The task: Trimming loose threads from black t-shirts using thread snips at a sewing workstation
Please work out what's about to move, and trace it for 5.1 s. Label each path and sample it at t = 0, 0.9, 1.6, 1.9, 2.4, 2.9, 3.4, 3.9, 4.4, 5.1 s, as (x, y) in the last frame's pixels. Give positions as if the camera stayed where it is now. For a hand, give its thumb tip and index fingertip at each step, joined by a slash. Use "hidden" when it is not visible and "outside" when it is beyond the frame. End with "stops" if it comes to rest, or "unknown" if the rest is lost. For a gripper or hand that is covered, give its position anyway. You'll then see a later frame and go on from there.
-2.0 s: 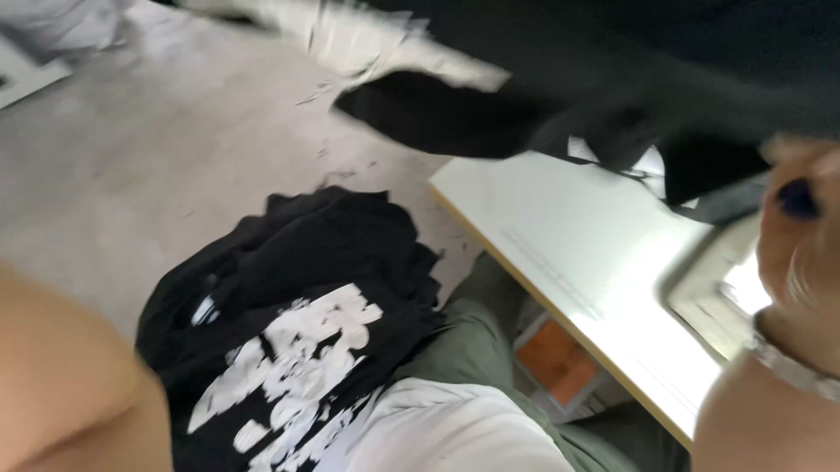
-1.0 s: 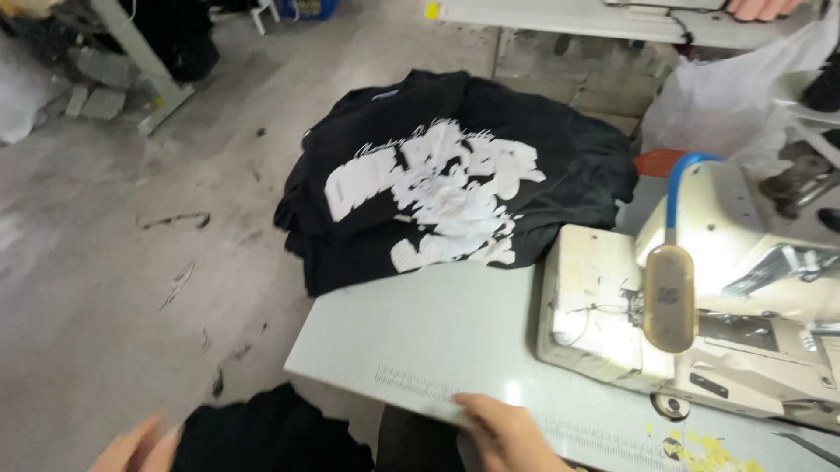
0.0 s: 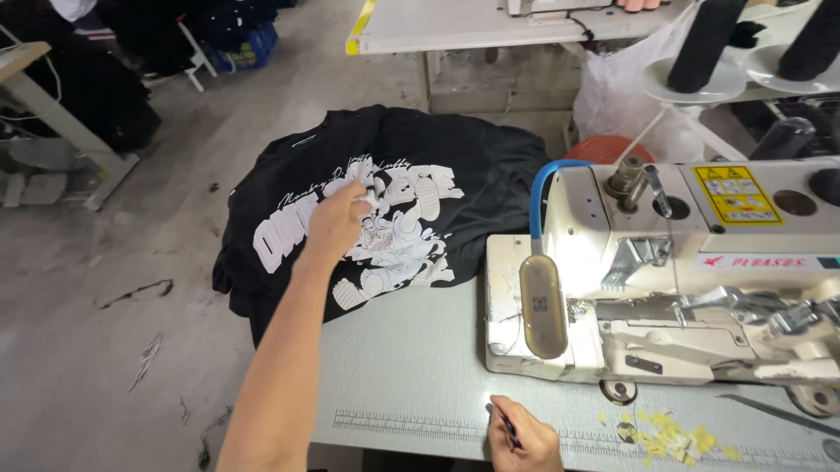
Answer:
black printed t-shirt: (374, 216) (365, 356) (377, 370) (391, 438) (486, 445) (495, 442) (462, 464) outside (499, 459) (495, 462)
blue-handled thread snips: (509, 430) (507, 427) (569, 408) (601, 399) (663, 381) (654, 383) (572, 418) (574, 416) (692, 427) (639, 418)
small pale sticker: hidden (259, 329) (390, 367) outside (511, 358) (532, 364) (554, 366) (556, 376) hidden hidden
left hand: (369, 206)/(370, 207) (407, 258)/(386, 249) (375, 391)/(372, 382) (364, 461)/(352, 461) (502, 343)/(506, 348) (516, 366)/(514, 361) (528, 383)/(531, 379) (528, 393)/(521, 403) (513, 384)/(517, 351) (527, 378)/(516, 378)
right hand: (497, 413)/(491, 403) (495, 412)/(486, 401) (487, 437)/(497, 398) outside/(474, 465) (615, 367)/(615, 392) (612, 356)/(612, 356) (564, 388)/(563, 381) (560, 392)/(566, 394) (691, 413)/(686, 411) (582, 409)/(597, 354)

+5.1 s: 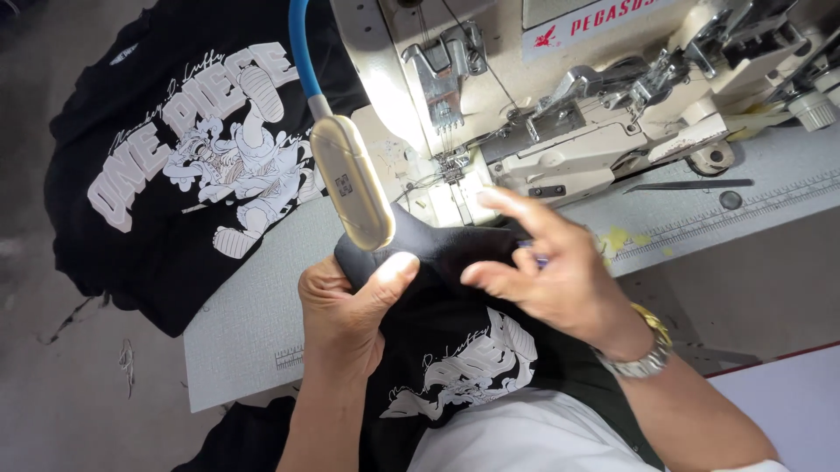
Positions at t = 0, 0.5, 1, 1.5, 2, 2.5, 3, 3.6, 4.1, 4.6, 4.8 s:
black printed t-shirt: (453, 328) (439, 312) (446, 314) (427, 333) stops
blue-handled thread snips: (535, 254) (554, 189) (543, 214) (459, 265) (460, 262) stops
left hand: (410, 261)/(397, 267) (335, 228)/(332, 202) (386, 247)/(375, 219) (394, 253)/(386, 237) stops
right hand: (477, 269)/(483, 204) (496, 195)/(505, 217) (546, 227)/(517, 222) (425, 271)/(420, 246) (424, 265)/(420, 245) stops

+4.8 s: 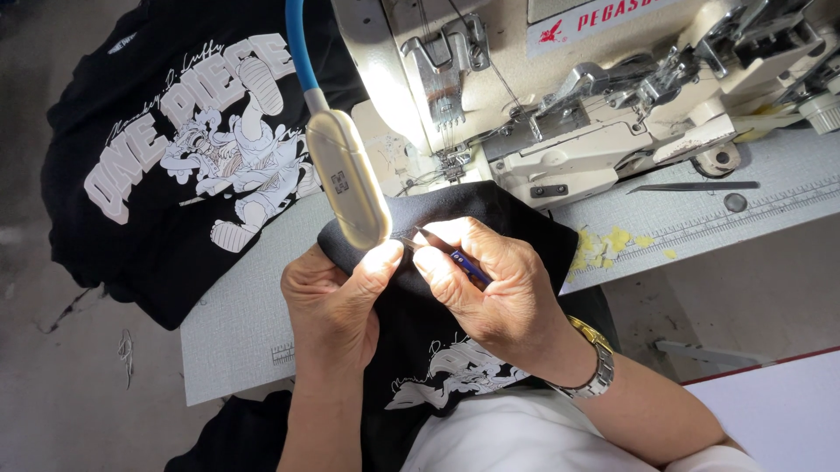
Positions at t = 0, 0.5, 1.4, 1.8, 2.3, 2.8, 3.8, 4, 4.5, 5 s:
black printed t-shirt: (430, 334) (432, 332) (434, 332) (430, 334) (432, 334) (440, 329) (454, 329) (455, 325) (445, 323) (435, 314)
blue-handled thread snips: (458, 258) (461, 255) (461, 261) (461, 269) (463, 269) (498, 257) (501, 228) (498, 230) (499, 230) (539, 222)
left hand: (397, 252)/(389, 238) (398, 253)/(389, 238) (401, 254)/(391, 240) (400, 254)/(390, 245) (402, 255)/(391, 243) (401, 250)/(387, 233) (411, 239)/(386, 242) (403, 226)/(389, 228) (378, 222)/(373, 219) (336, 204)/(354, 223)
right hand: (425, 259)/(421, 242) (428, 255)/(425, 241) (427, 261)/(424, 241) (425, 263)/(424, 242) (427, 263)/(428, 242) (452, 246)/(457, 216) (448, 238)/(494, 250) (448, 239)/(468, 246) (446, 235)/(486, 254) (495, 230)/(496, 221)

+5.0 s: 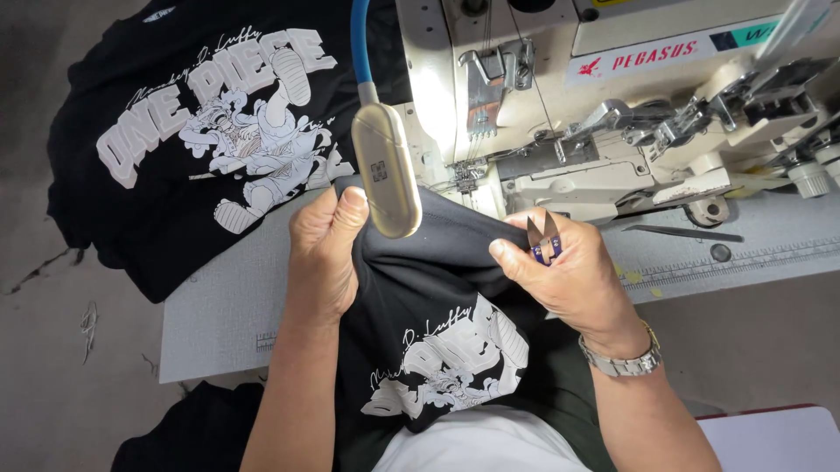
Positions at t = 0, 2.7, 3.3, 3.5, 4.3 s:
black printed t-shirt: (433, 315) (439, 315) (425, 348) (443, 341) (460, 333)
blue-handled thread snips: (543, 240) (544, 205) (506, 239) (511, 242) (512, 248)
left hand: (352, 196)/(366, 217) (430, 257)/(434, 239) (436, 234)/(443, 215) (458, 227)/(453, 209) (416, 231)/(417, 234)
right hand: (501, 242)/(503, 234) (514, 169)/(519, 166) (458, 236)/(468, 242) (456, 249)/(458, 221) (461, 237)/(474, 241)

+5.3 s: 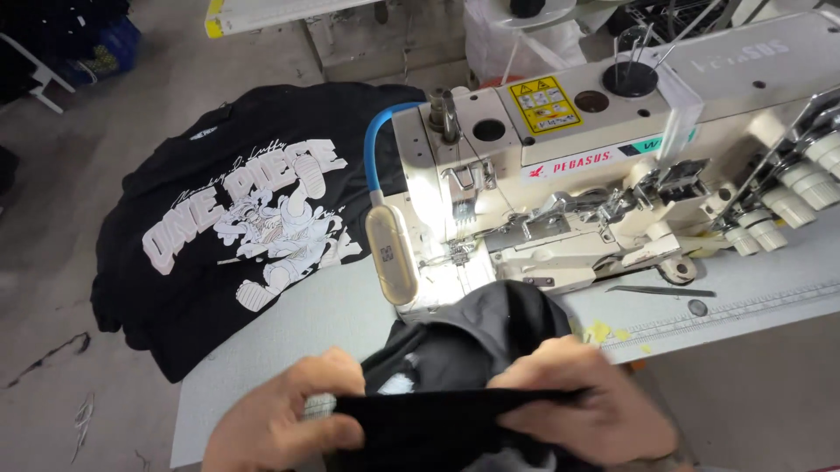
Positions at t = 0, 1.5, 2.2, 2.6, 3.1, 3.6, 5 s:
black printed t-shirt: (453, 380) (465, 360) (444, 373) (443, 376) (428, 364) (461, 378) (459, 372)
blue-handled thread snips: hidden (576, 261) (487, 346) (484, 340) (581, 306) (501, 346) (553, 314)
left hand: (355, 426)/(366, 405) (424, 299)/(417, 306) (422, 310)/(400, 342) (417, 324)/(419, 341) (321, 316)/(312, 299) (431, 320)/(447, 299) (422, 295)/(435, 295)
right hand: (499, 415)/(493, 410) (535, 250)/(526, 262) (461, 315)/(459, 307) (479, 330)/(467, 329) (535, 298)/(528, 307) (472, 325)/(477, 322) (505, 331)/(530, 331)

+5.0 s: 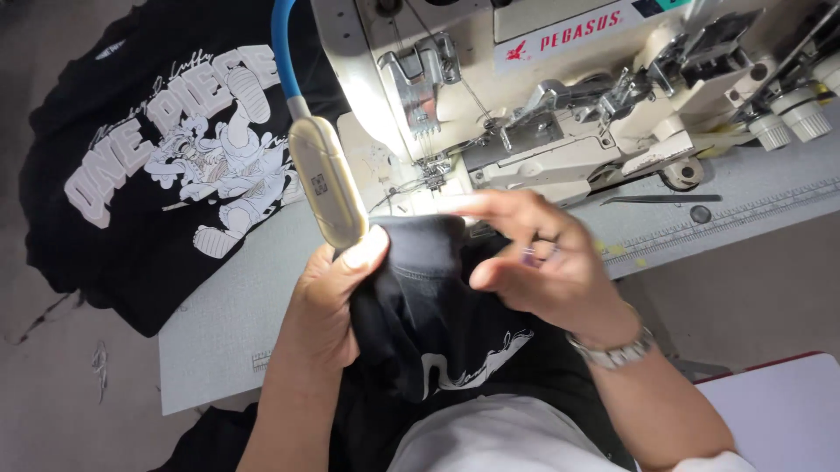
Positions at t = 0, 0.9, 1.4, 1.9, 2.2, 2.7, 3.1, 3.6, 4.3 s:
black printed t-shirt: (433, 321) (427, 306) (430, 309) (414, 312) (403, 325) stops
blue-handled thread snips: (538, 252) (504, 195) (505, 211) (463, 255) (438, 282) (437, 278) stops
left hand: (383, 238)/(401, 236) (365, 227)/(368, 233) (393, 235)/(385, 242) (344, 228)/(345, 234) (353, 237)/(369, 233) (353, 240)/(352, 257) (351, 238)/(357, 251) (351, 235)/(358, 247) (355, 239)/(359, 254)
right hand: (481, 277)/(511, 272) (447, 213)/(459, 219) (463, 196)/(454, 195) (432, 298)/(417, 292) (407, 288)/(406, 263) (403, 276)/(402, 258) stops

